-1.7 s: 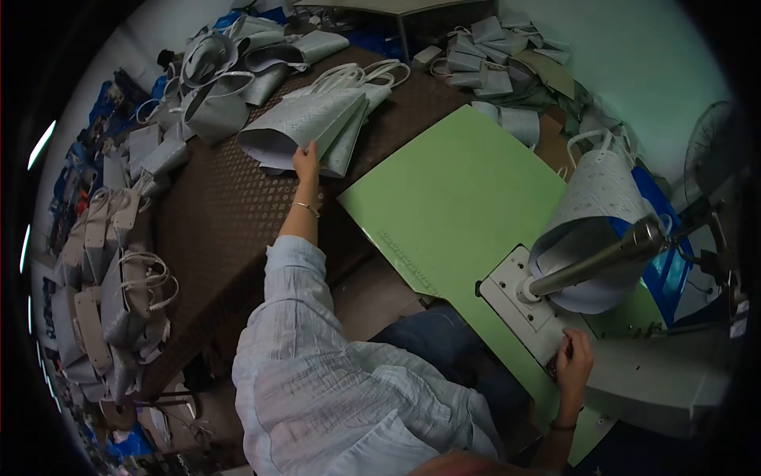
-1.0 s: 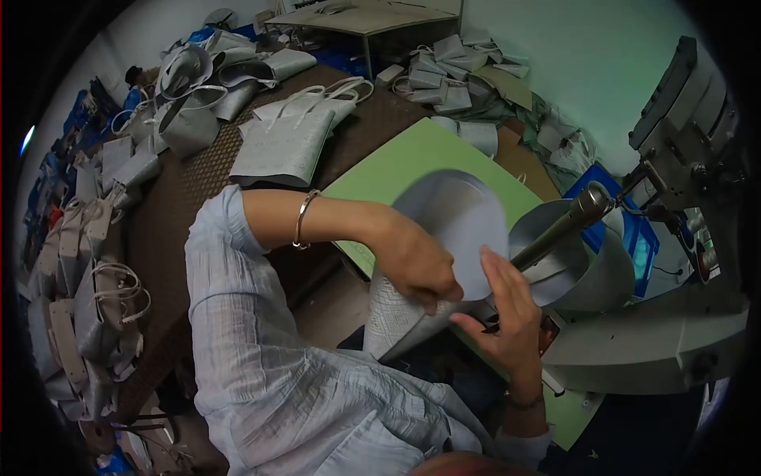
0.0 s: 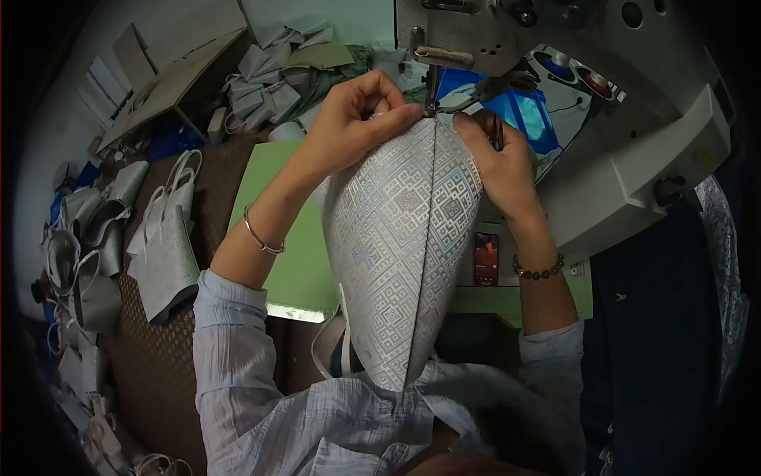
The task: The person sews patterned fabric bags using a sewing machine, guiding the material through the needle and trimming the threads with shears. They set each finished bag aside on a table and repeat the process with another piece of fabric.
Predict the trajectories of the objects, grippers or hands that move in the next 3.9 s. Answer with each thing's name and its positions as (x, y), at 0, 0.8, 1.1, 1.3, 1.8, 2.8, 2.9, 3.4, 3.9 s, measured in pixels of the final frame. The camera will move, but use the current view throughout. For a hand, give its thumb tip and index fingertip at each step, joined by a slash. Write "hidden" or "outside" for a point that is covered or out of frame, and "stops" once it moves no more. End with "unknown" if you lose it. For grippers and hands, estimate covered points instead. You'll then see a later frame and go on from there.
patterned fabric tote bag: (402, 244) (405, 248) (404, 243) (403, 246) (404, 244) (398, 236) (398, 236) (360, 238) (354, 256)
left hand: (413, 116)/(399, 115) (416, 110)/(401, 111) (415, 99)/(401, 102) (413, 96)/(402, 100) (412, 100)/(406, 100) (428, 107)/(440, 103) (405, 96)/(411, 89) (303, 91)/(261, 59) (372, 381)/(393, 374)
right hand: (459, 119)/(461, 139) (459, 123)/(455, 131) (459, 115)/(452, 117) (459, 114)/(452, 112) (457, 109)/(452, 113) (456, 124)/(442, 100) (462, 125)/(452, 102) (419, 254)/(417, 253) (392, 261)/(380, 268)

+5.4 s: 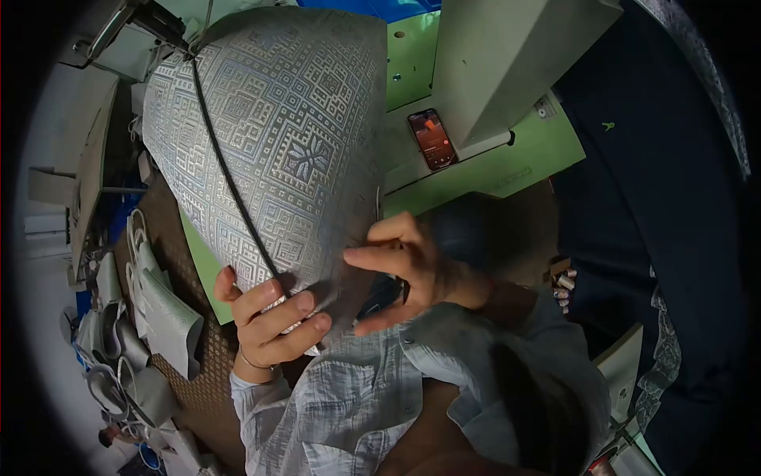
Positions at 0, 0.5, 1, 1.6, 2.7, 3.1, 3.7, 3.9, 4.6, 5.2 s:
patterned fabric tote bag: (274, 167) (271, 167) (271, 185) (272, 179) (235, 157) (214, 141) (187, 117) (174, 117) (161, 120) (167, 122)
small black thread shears: (402, 289) (412, 303) (424, 318) (437, 310) (404, 275) (391, 229) (376, 169) (374, 144) (339, 81) (335, 43)
left hand: (316, 315)/(327, 323) (323, 307)/(336, 317) (302, 344)/(306, 356) (305, 365)/(299, 374) (258, 308)/(260, 322) (237, 282)/(240, 293) (208, 238)/(208, 230) (195, 223)/(201, 209) (171, 172)/(177, 150) (153, 133)/(166, 103)
right hand: (358, 310)/(354, 248) (350, 251)/(360, 214) (390, 290)/(372, 309) (393, 300)/(368, 323) (362, 247)/(318, 252) (345, 210)/(297, 211) (333, 167)/(273, 145) (348, 122)/(268, 125) (329, 81)/(241, 64) (332, 35)/(240, 30)

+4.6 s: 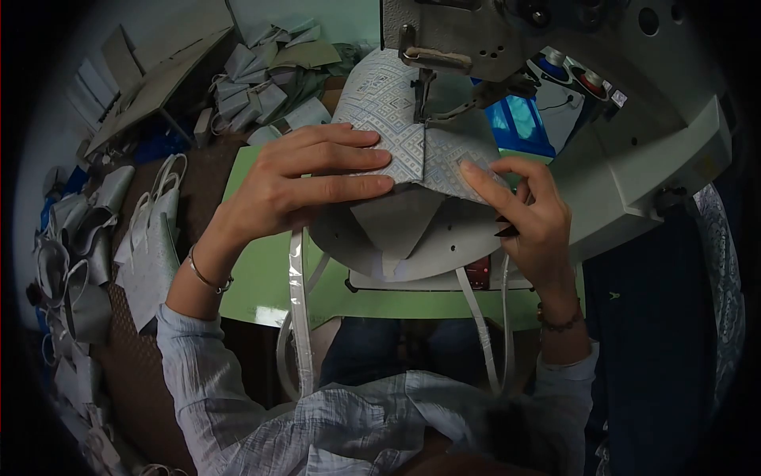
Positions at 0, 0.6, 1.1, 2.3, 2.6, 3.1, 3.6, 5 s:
patterned fabric tote bag: (414, 167) (411, 170) (419, 179) (410, 257) (417, 244) (408, 243) (410, 242) (420, 205)
small black thread shears: (508, 224) (509, 191) (505, 173) (518, 401) (551, 221) (532, 146) (536, 144) (460, 372)
left hand: (353, 193)/(383, 186) (340, 141)/(389, 139) (335, 130)/(390, 117) (350, 352)/(335, 343) (365, 201)/(359, 152) (388, 120)/(379, 114) (392, 120)/(380, 119) (377, 332)/(392, 318)
right hand: (489, 211)/(467, 170) (500, 176)/(467, 136) (497, 163)/(466, 127) (475, 395)/(493, 362) (498, 215)/(523, 219) (487, 142)/(511, 161) (494, 141)/(513, 158) (445, 341)/(444, 341)

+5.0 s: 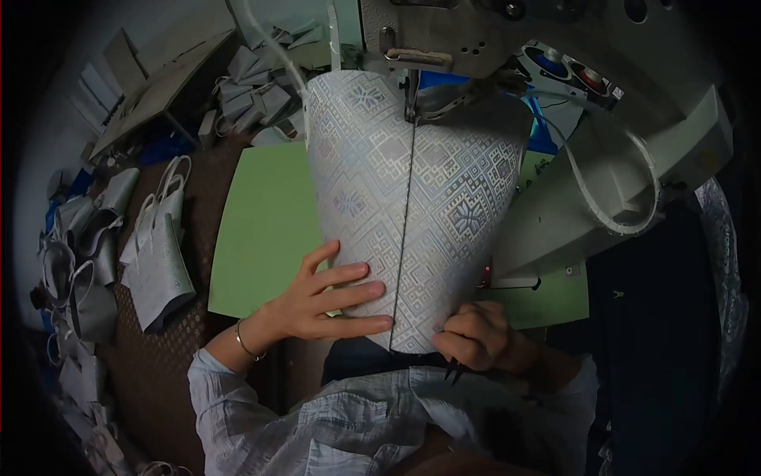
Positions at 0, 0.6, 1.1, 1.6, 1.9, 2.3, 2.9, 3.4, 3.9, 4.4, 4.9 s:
patterned fabric tote bag: (414, 202) (411, 194) (411, 180) (409, 165) (408, 151) (407, 142) (406, 134) (403, 137) (406, 136) (405, 137) (375, 164)
small black thread shears: (454, 369) (467, 344) (472, 325) (480, 291) (480, 271) (483, 242) (486, 201) (488, 166) (486, 150) (482, 158) (475, 162)
left hand: (373, 328)/(386, 313) (360, 311)/(369, 316) (360, 287)/(377, 287) (359, 263)/(379, 252) (360, 240)/(379, 235) (362, 217)/(380, 203) (356, 170)/(378, 162) (357, 139)/(380, 134) (358, 124)/(385, 116) (361, 129)/(384, 114) (352, 148)/(367, 126)
right hand: (440, 337)/(438, 337) (449, 317)/(448, 314) (454, 291)/(452, 290) (457, 266)/(458, 254) (458, 247)/(459, 231) (459, 221)/(463, 205) (468, 188)/(464, 169) (473, 158)/(464, 137) (471, 147)/(461, 121) (463, 155)/(459, 127) (470, 159)/(453, 132)

